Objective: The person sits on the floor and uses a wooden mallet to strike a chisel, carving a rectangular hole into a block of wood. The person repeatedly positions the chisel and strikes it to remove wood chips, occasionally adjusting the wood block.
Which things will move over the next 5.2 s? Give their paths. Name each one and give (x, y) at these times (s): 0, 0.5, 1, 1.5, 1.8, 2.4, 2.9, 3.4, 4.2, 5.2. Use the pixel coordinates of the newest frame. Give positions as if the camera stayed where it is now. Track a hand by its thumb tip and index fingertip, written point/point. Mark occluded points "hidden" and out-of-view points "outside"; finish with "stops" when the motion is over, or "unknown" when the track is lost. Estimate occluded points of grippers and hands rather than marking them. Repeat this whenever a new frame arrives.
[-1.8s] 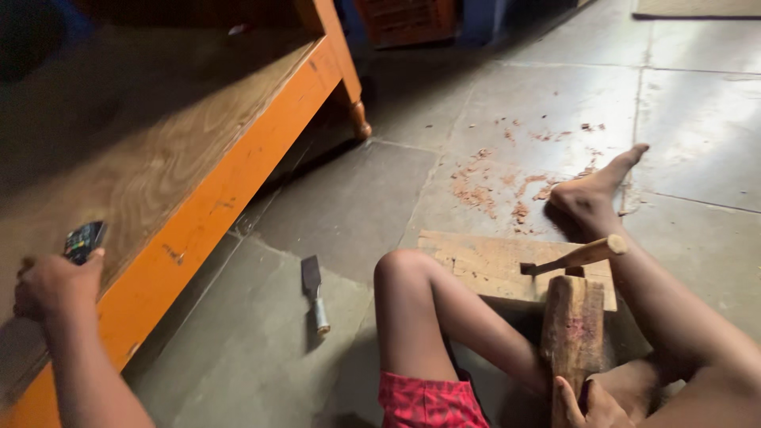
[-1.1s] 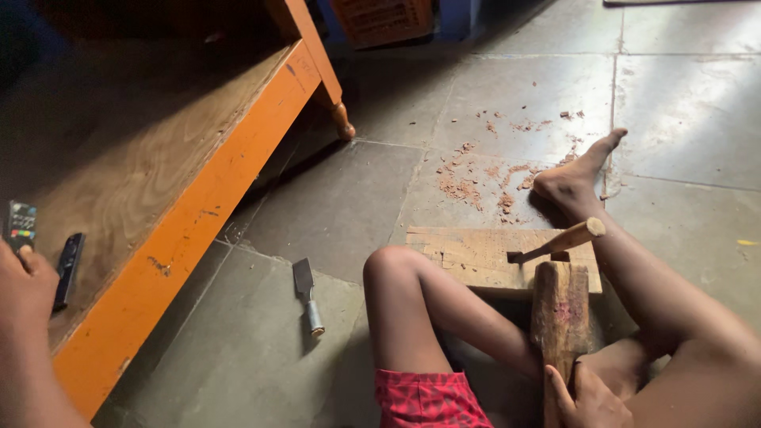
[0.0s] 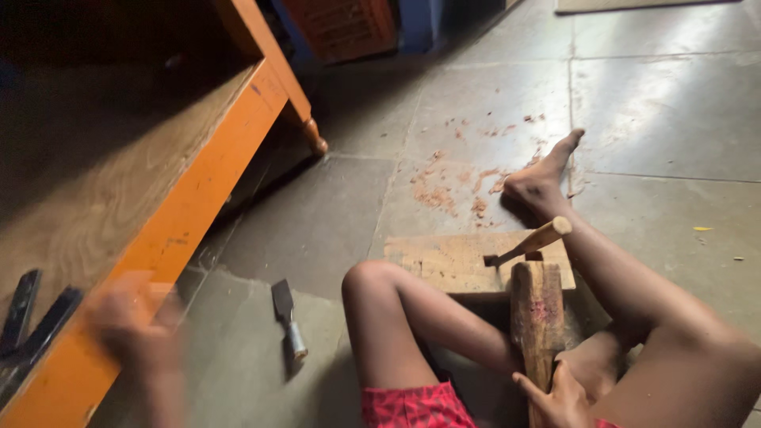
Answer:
wooden mallet: (537, 325) (543, 320) (544, 312) (549, 312) (543, 317) (569, 334) (558, 319) (554, 319) (555, 311) (556, 311)
wooden-handled chisel: (531, 243) (533, 241) (475, 237) (535, 230) (526, 229) (542, 225) (476, 230) (487, 238) (466, 241) (465, 240)
left hand: (170, 280)/(122, 278) (558, 262)/(538, 225) (510, 212)/(507, 211) (559, 212)/(560, 208) (556, 218)/(552, 211) (570, 219)/(565, 208) (501, 197)/(501, 194) (508, 228)/(510, 219) (473, 218)/(468, 222) (473, 213)/(465, 226)
right hand: (517, 362)/(550, 367) (560, 188)/(552, 190) (581, 144)/(541, 167) (535, 183)/(522, 189) (524, 376)/(535, 358) (550, 382)/(559, 389) (540, 371)/(547, 371) (537, 370)/(543, 371) (540, 268)/(532, 276) (575, 176)/(548, 180)

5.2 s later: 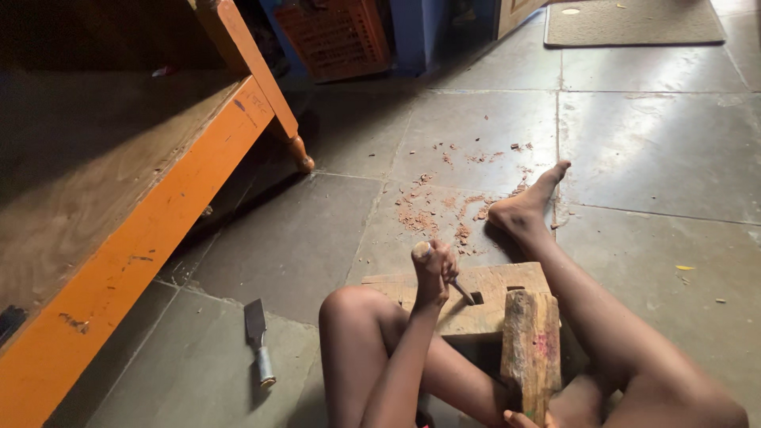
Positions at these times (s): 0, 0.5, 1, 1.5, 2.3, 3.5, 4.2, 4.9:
wooden mallet: (531, 354) (532, 348) (529, 356) (528, 354) (533, 364) (547, 344) (589, 397) (549, 391)
wooden-handled chisel: (444, 272) (466, 269) (508, 272) (487, 278) (466, 279) (457, 365) (550, 398) (513, 400)
wood block with square holes: (458, 300) (458, 300) (458, 300) (458, 300) (458, 300) (458, 300) (461, 307) (461, 277)
left hand: (448, 248)/(440, 261) (481, 253)/(473, 264) (534, 257)/(525, 260) (516, 262)/(508, 264) (477, 260)/(478, 267) (498, 344)/(496, 306) (485, 360)/(482, 292) (488, 294)/(481, 254)
right hand: (554, 213)/(526, 217) (550, 161)/(526, 197) (500, 174)/(506, 206) (504, 185)/(506, 211) (500, 201)/(500, 217) (560, 427)/(534, 421) outside outside

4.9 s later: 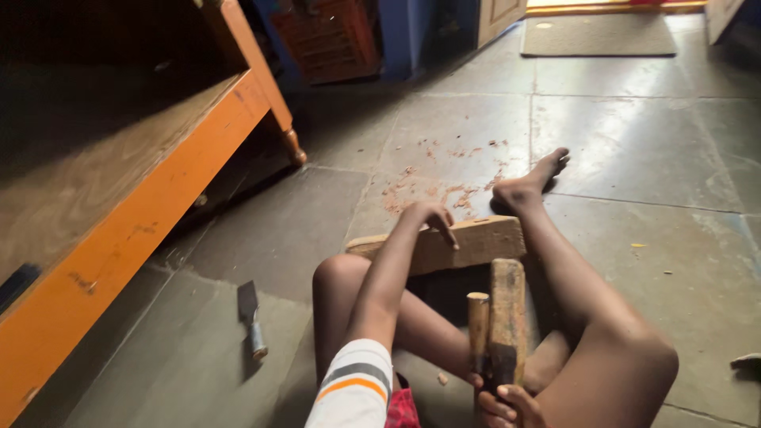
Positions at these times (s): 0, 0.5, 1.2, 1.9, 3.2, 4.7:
wooden mallet: (508, 329) (513, 328) (508, 322) (506, 299) (501, 337) (515, 353)
wooden-handled chisel: (478, 339) (487, 334) (483, 328) (482, 303) (477, 333) (488, 354)
wood block with square holes: (438, 246) (428, 221) (425, 212) (420, 195) (427, 231) (434, 257)
left hand: (458, 253)/(454, 223) (450, 236)/(450, 178) (438, 204)/(427, 172) (427, 221)/(428, 166) (428, 247)/(438, 206) (445, 286)/(448, 229)
right hand: (501, 388)/(480, 383) (506, 378)/(487, 374) (532, 155)/(513, 156) (524, 140)/(509, 140) (497, 377)/(484, 369) (512, 378)/(485, 373)

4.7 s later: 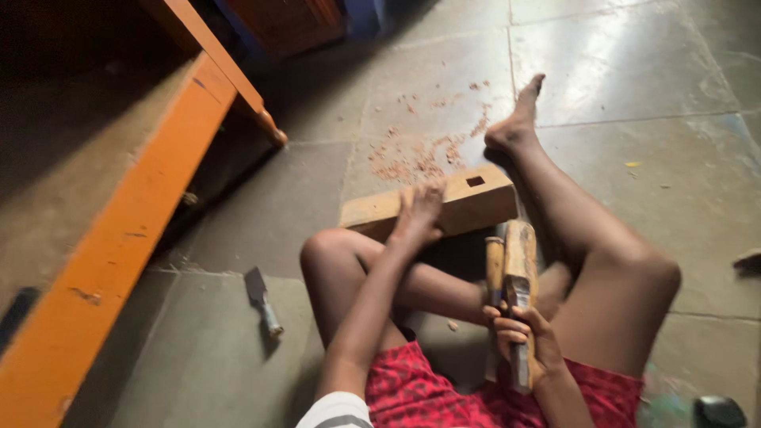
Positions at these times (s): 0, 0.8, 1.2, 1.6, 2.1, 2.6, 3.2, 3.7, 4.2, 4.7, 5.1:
wooden mallet: (520, 283) (517, 270) (508, 225) (526, 210) (503, 248) (497, 247) (498, 236) (493, 234) (473, 218) (480, 223) (486, 225)
wooden-handled chisel: (493, 289) (493, 277) (478, 242) (442, 180) (398, 165) (430, 178) (447, 171) (426, 172) (438, 167) (425, 173) (418, 177)
wood block with square holes: (429, 208) (435, 225) (425, 219) stops
left hand: (444, 233)/(438, 177) (436, 243)/(413, 200) (453, 224)/(442, 215) (444, 177)/(444, 173) (408, 155)/(406, 144) (439, 174)/(439, 164) (472, 167)/(464, 149) (452, 145)/(442, 164) (467, 150)/(454, 161) (445, 149)/(439, 163) (426, 155)/(422, 160)
right hand: (519, 307)/(493, 307) (518, 307)/(504, 301) (463, 103)/(456, 106) (462, 111)/(461, 115) (493, 297)/(500, 296) (489, 293)/(497, 293) (488, 289)/(496, 289) (484, 285)/(493, 275) (417, 140)/(425, 124) (426, 131)/(445, 129) (432, 118)/(444, 128)

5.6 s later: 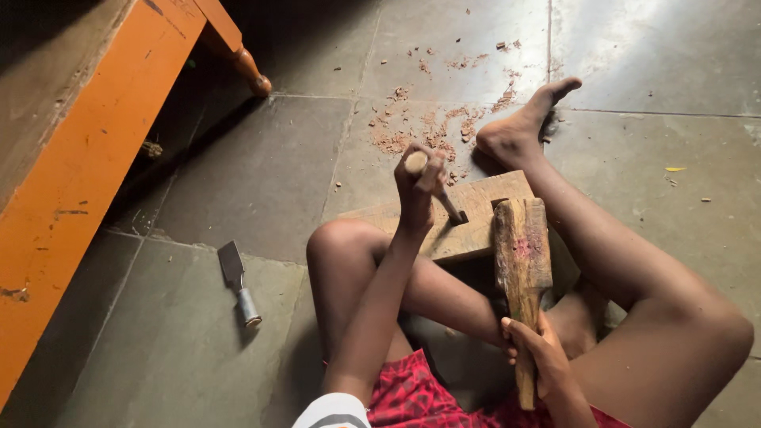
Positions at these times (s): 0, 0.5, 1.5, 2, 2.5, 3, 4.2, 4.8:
wooden mallet: (522, 266) (520, 267) (518, 259) (515, 260) (532, 222) (515, 198) (514, 181) (679, 228)
wooden-handled chisel: (434, 184) (446, 182) (446, 185) (449, 189) (445, 189) (452, 188) (470, 183) (454, 200)
left hand: (443, 158)/(435, 161) (469, 156)/(449, 156) (467, 163)/(458, 172) (469, 167)/(460, 181) (470, 170)/(462, 184) (480, 171)/(476, 177) (499, 176)/(496, 177) (480, 185)/(471, 177)
right hand: (510, 324)/(516, 315) (507, 324)/(513, 318) (506, 314)/(507, 316) (498, 315)/(502, 314) (497, 317)/(510, 287) (492, 311)/(481, 281) (484, 271)/(488, 260) (638, 328)/(623, 340)

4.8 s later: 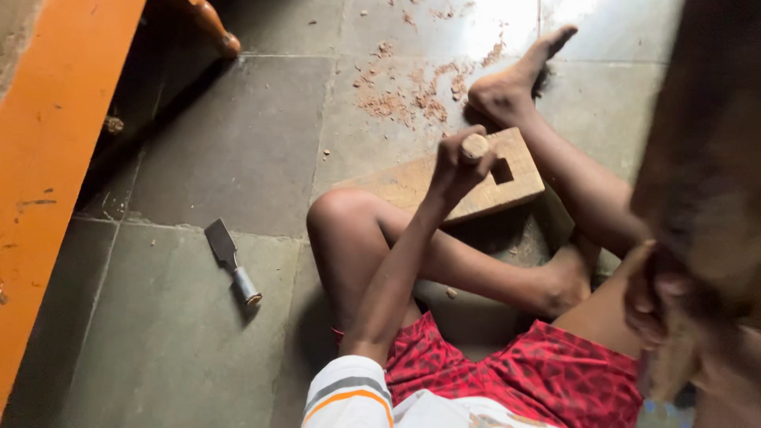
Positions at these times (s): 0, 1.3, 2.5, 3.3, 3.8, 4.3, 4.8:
wooden mallet: (708, 178) (479, 186) (529, 141) (507, 155) (561, 251) (525, 271) (541, 204)
wooden-handled chisel: (466, 162) hidden hidden hidden (485, 151) (442, 155) (442, 146)
left hand: (493, 145)/(483, 137) (444, 115)/(452, 122) (504, 121)/(496, 119) (494, 126)/(491, 133) (503, 131)/(493, 138) (458, 135)/(454, 137) (458, 127)/(452, 133)
right hand: (665, 275)/(646, 287) (479, 248)/(484, 242) (523, 245)/(521, 229) (502, 218)/(501, 233) (515, 198)/(514, 209) (507, 305)/(507, 313) (524, 280)/(530, 279)

